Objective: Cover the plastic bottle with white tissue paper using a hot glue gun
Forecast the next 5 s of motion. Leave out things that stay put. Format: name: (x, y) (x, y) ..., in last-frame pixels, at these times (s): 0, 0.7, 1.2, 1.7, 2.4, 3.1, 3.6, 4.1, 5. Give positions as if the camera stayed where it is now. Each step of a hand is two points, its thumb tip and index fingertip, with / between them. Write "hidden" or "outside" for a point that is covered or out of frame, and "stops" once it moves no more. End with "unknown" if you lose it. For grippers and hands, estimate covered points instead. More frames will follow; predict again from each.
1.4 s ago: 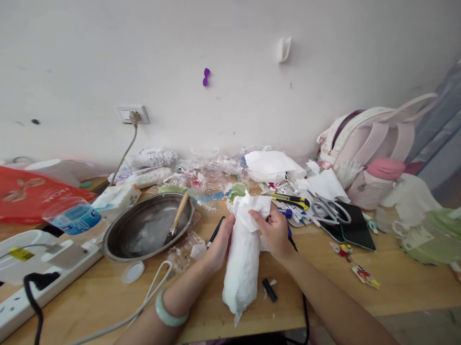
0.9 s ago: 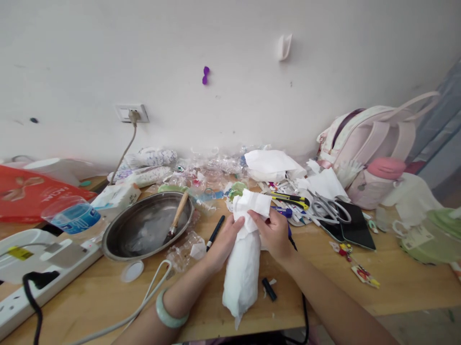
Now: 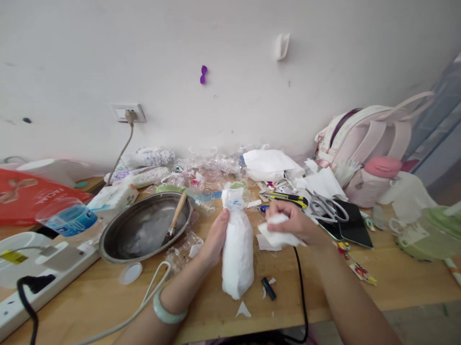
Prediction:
tissue-wrapped plastic bottle: (237, 244) (228, 226) (234, 224) (236, 226) (238, 227) stops
piece of white tissue: (279, 232) (300, 246) (300, 246) hidden hidden hidden hidden hidden hidden
blue hot glue gun: (265, 209) (281, 211) (286, 193) (273, 208) (272, 206) (274, 207) stops
translucent glue stick: hidden hidden (339, 209) (331, 217) (321, 205) (327, 211) stops
left hand: (229, 208)/(241, 211) (212, 204)/(222, 203) (242, 217)/(231, 205) (240, 215)/(231, 210) (246, 221)/(232, 212) (246, 222)/(234, 212) (245, 221)/(234, 212) (245, 221)/(234, 212) (240, 223)/(236, 209)
right hand: (267, 230)/(273, 225) (283, 221)/(285, 229) (271, 206)/(276, 209) (264, 217)/(266, 217) (262, 217)/(269, 223) (270, 217)/(271, 221) (266, 216)/(272, 221) (271, 217)/(272, 218) (272, 218)/(274, 223)

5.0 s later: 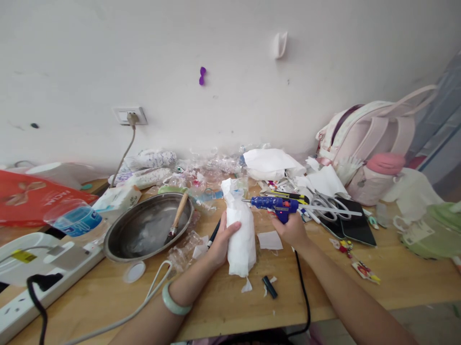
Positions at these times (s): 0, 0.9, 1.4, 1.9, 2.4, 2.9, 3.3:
left hand: (239, 222)/(236, 209) (234, 222)/(243, 215) (233, 221)/(251, 221) (230, 221)/(250, 220) (238, 221)/(239, 212) stops

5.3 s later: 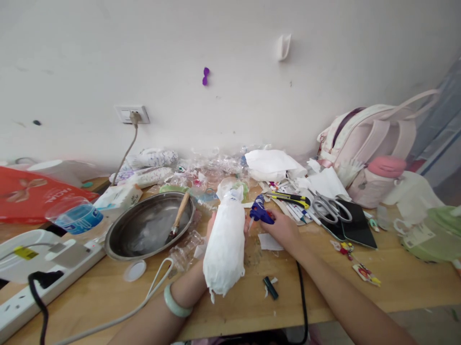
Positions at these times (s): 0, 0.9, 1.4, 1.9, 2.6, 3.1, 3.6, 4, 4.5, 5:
tissue-wrapped plastic bottle: (226, 240) (235, 232) (239, 228) (242, 231) (242, 232) (241, 231) (243, 232) (244, 234) (241, 231) (234, 225)
blue hot glue gun: (261, 212) (265, 204) (293, 199) (278, 212) (278, 212) (279, 210) (278, 211) (279, 210) (280, 209) (275, 208)
translucent glue stick: (288, 204) (290, 190) (342, 219) (328, 217) (328, 218) (330, 218) (328, 218) (329, 217) (331, 216) (321, 211)
right hand: (262, 221)/(262, 215) (268, 216)/(270, 202) (285, 211)/(282, 209) (271, 225)/(268, 223) (271, 225)/(268, 224) (272, 224)/(269, 224) (272, 226)/(268, 223) (273, 225)/(270, 223) (274, 223)/(271, 222) (270, 220)/(269, 219)

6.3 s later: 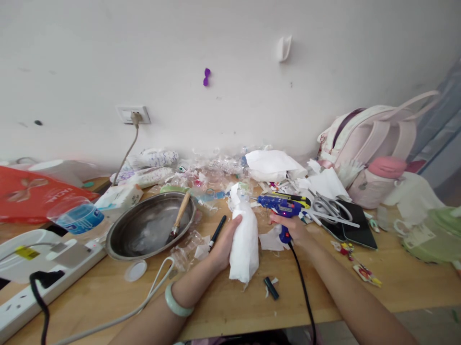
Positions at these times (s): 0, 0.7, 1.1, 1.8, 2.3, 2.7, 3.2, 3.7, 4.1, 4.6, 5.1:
tissue-wrapped plastic bottle: (243, 234) (243, 235) (240, 232) (240, 230) (238, 229) (241, 235) (244, 239) (247, 242) (248, 242) (242, 237) (232, 237)
piece of white tissue: (280, 237) (280, 237) (280, 237) (297, 243) (308, 246) (270, 209) (245, 189) (254, 192) (262, 178) (258, 185) (245, 192)
blue hot glue gun: (282, 207) (279, 211) (280, 209) (268, 228) (269, 242) stops
translucent glue stick: (330, 217) (330, 219) (331, 218) (299, 237) (255, 303) stops
left hand: (242, 217)/(252, 223) (240, 216)/(254, 223) (234, 214)/(252, 220) (231, 214)/(246, 220) (230, 213)/(246, 219) (232, 215)/(251, 223) (237, 217)/(249, 223) (239, 218)/(249, 218) (240, 219)/(246, 218) (233, 214)/(250, 221) (222, 209)/(246, 212)
right hand: (271, 216)/(272, 218) (269, 220)/(273, 223) (270, 215)/(276, 223) (270, 233)/(275, 224) (293, 233)/(290, 232) (273, 199)/(275, 194) (257, 179)/(267, 179) (266, 189)/(262, 195) (263, 185)/(269, 177) (262, 186)/(266, 180) (250, 193)/(250, 189)

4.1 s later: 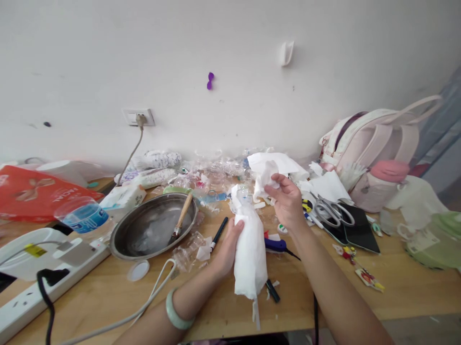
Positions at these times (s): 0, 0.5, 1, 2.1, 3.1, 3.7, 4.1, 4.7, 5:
tissue-wrapped plastic bottle: (249, 243) (244, 238) (234, 238) (241, 234) (245, 244) (244, 244) (248, 250) (251, 256) (251, 256)
piece of white tissue: (264, 180) (261, 187) (247, 194) (275, 189) (239, 201) (253, 195) (264, 203) (264, 207) (273, 200)
left hand: (242, 220)/(247, 220) (235, 216)/(252, 222) (225, 211)/(248, 213) (237, 216)/(251, 225) (248, 220)/(252, 220) (243, 218)/(248, 219) (254, 225)/(253, 218) (261, 234)/(256, 223) (262, 235)/(256, 223)
right hand: (266, 187)/(271, 180) (264, 188)/(268, 183) (252, 195)/(251, 191) (279, 177)/(274, 175) (245, 200)/(243, 202) (270, 197)/(274, 194) (270, 201)/(267, 198) (269, 200)/(267, 191) (268, 198)/(275, 191)

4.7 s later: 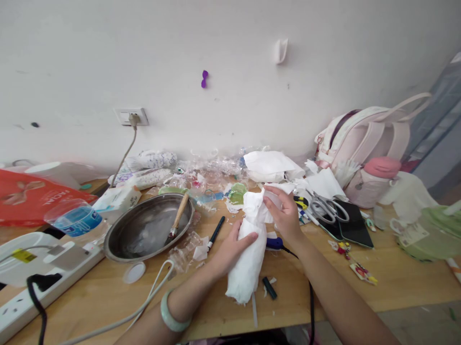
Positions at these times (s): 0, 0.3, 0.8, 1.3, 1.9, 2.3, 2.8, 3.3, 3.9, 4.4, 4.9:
tissue-wrapped plastic bottle: (248, 254) (248, 254) (249, 255) (248, 256) (244, 252) (240, 245) (240, 248) (240, 250) (241, 253) stops
piece of white tissue: (259, 205) (268, 198) (259, 210) (261, 210) (255, 205) (246, 202) (245, 205) (243, 207) (243, 208) (242, 211) (243, 212)
left hand: (257, 232)/(252, 222) (258, 233)/(252, 221) (261, 238)/(254, 222) (259, 237)/(253, 222) (248, 229)/(251, 217) (243, 217)/(235, 211) (242, 220)/(230, 214) (237, 215)/(229, 215) (237, 219)/(229, 211) (236, 224)/(234, 208) (240, 224)/(238, 211)
right hand: (265, 198)/(262, 189) (263, 196)/(270, 189) (266, 198)/(267, 209) (256, 204)/(270, 211) (263, 200)/(267, 190) (255, 205)/(257, 207) (251, 210)/(255, 213) (250, 212)/(257, 218) (243, 220)/(258, 192) (250, 225)/(249, 191) (252, 227)/(245, 192)

